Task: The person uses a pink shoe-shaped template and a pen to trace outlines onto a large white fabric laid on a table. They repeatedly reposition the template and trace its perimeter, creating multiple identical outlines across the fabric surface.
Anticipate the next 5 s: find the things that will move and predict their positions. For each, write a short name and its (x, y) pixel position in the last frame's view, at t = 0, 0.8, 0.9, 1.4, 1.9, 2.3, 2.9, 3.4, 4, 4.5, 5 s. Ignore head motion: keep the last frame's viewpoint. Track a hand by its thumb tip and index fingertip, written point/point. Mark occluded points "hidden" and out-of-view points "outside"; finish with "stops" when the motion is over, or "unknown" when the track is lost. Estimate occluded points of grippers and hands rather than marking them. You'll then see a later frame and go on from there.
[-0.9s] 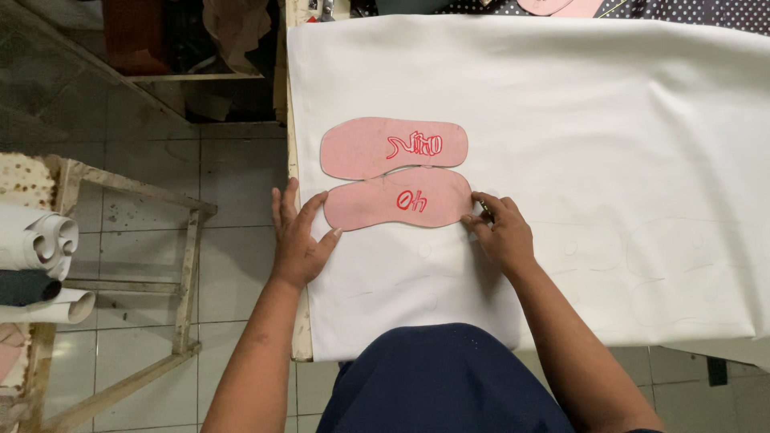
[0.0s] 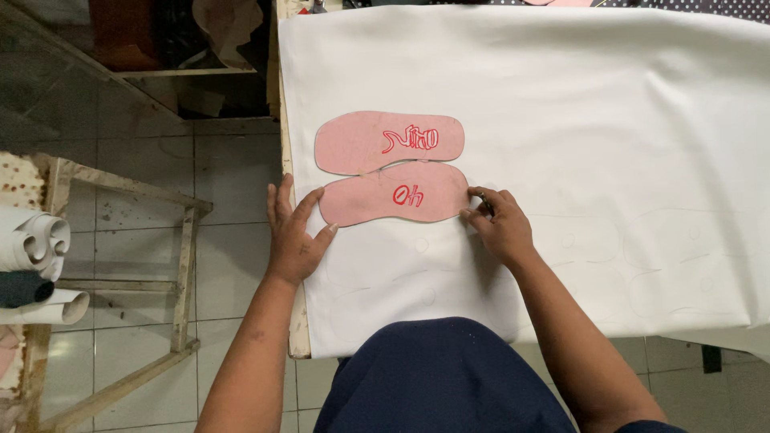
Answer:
pink double shoe-sole template: (392, 167) (391, 167) (391, 167) (391, 168) (392, 170) (392, 172) (393, 169) (341, 123) (403, 52) (393, 59) (347, 2)
dark pen: (485, 207) (477, 204) (476, 202) (477, 205) (390, 108) (353, 105) (513, 194) (488, 230) (489, 110) (479, 94) (475, 118)
left hand: (335, 230)/(324, 193) (337, 231)/(337, 199) (351, 229)/(357, 200) (392, 193)/(394, 163) (392, 191)/(393, 161) (393, 193)/(392, 162) (398, 203)/(391, 165) (352, 175)/(350, 161) (343, 122)/(319, 97) (343, 119)/(313, 89) (392, 97)/(391, 97)
right hand: (465, 213)/(471, 193) (455, 212)/(472, 195) (455, 212)/(473, 193) (459, 210)/(472, 197) (397, 104)/(395, 105) (354, 97)/(358, 100) (503, 159)/(493, 167) (464, 211)/(441, 207) (457, 87)/(465, 73) (449, 96)/(466, 87) (447, 95)/(445, 91)

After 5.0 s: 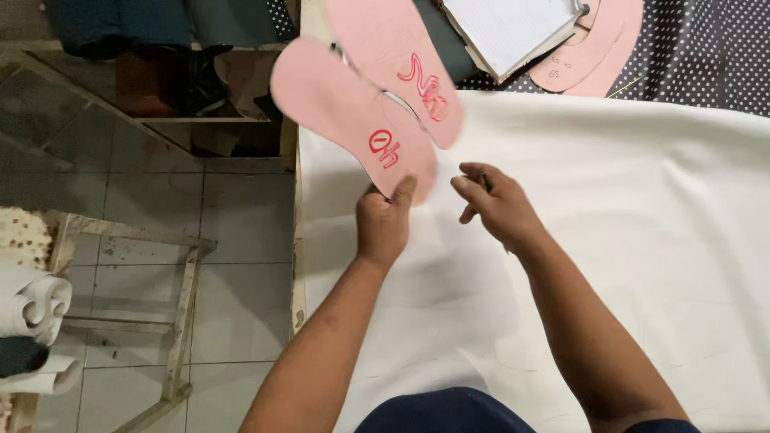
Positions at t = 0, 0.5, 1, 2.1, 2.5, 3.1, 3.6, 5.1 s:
pink double shoe-sole template: (371, 90) (408, 136) (405, 140) (406, 146) (405, 152) (407, 148) (397, 166) (501, 315)
dark pen: (493, 207) (490, 170) (485, 166) (481, 147) (479, 140) (484, 175) (454, 207) (586, 356)
left hand: (410, 180)/(408, 178) (350, 195)/(328, 170) (348, 195)/(328, 172) (393, 154)/(386, 119) (387, 157)/(376, 130) (378, 156)/(365, 130) (357, 141)/(334, 114) (395, 313)/(390, 281)
right hand: (466, 184)/(463, 176) (468, 167)/(476, 152) (466, 165)/(475, 149) (448, 113)/(465, 90) (465, 135)/(475, 133) (457, 181)/(472, 177) (439, 211)/(456, 216) (561, 357)/(585, 342)

